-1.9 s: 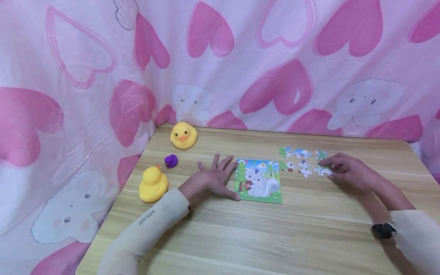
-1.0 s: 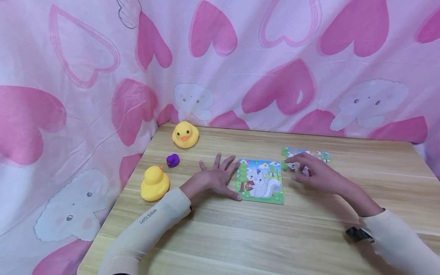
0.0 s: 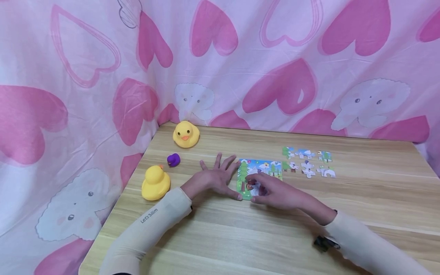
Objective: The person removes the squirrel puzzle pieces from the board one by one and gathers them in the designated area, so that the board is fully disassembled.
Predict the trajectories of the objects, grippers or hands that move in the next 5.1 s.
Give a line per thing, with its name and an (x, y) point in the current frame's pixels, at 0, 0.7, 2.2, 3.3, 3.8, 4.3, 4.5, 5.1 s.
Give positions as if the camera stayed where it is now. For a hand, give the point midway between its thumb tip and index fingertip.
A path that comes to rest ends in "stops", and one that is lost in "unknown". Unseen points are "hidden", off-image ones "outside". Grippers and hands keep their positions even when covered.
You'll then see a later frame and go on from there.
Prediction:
puzzle piece with tree trunk and acorn: (245, 189) (247, 189) (259, 187) (292, 182) stops
right hand: (249, 190) (249, 190) (261, 187) (295, 183) (293, 183) (275, 185) (266, 191) (259, 192)

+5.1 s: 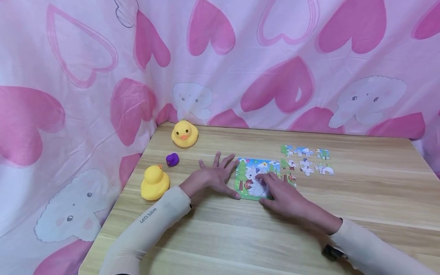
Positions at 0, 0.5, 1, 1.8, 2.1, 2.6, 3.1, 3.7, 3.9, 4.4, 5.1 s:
puzzle piece with white squirrel body: (258, 190) (257, 190) (258, 189) (267, 188) (283, 186) (309, 182) stops
right hand: (258, 190) (256, 192) (256, 192) (266, 190) (283, 188) (308, 185) (310, 185) (301, 182) (288, 186) (272, 195) (273, 191)

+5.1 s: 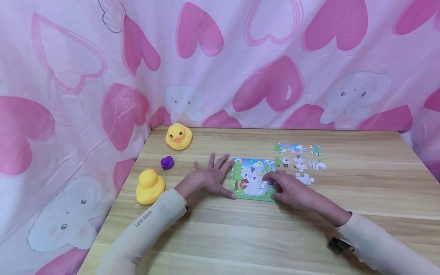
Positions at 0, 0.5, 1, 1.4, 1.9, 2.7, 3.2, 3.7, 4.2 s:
puzzle piece with grass and tail edge: (269, 190) (267, 190) (267, 189) (266, 189) (275, 186) (324, 177) (326, 180) stops
right hand: (268, 189) (267, 191) (267, 191) (267, 191) (276, 187) (326, 178) (329, 181) (329, 181) (338, 167)

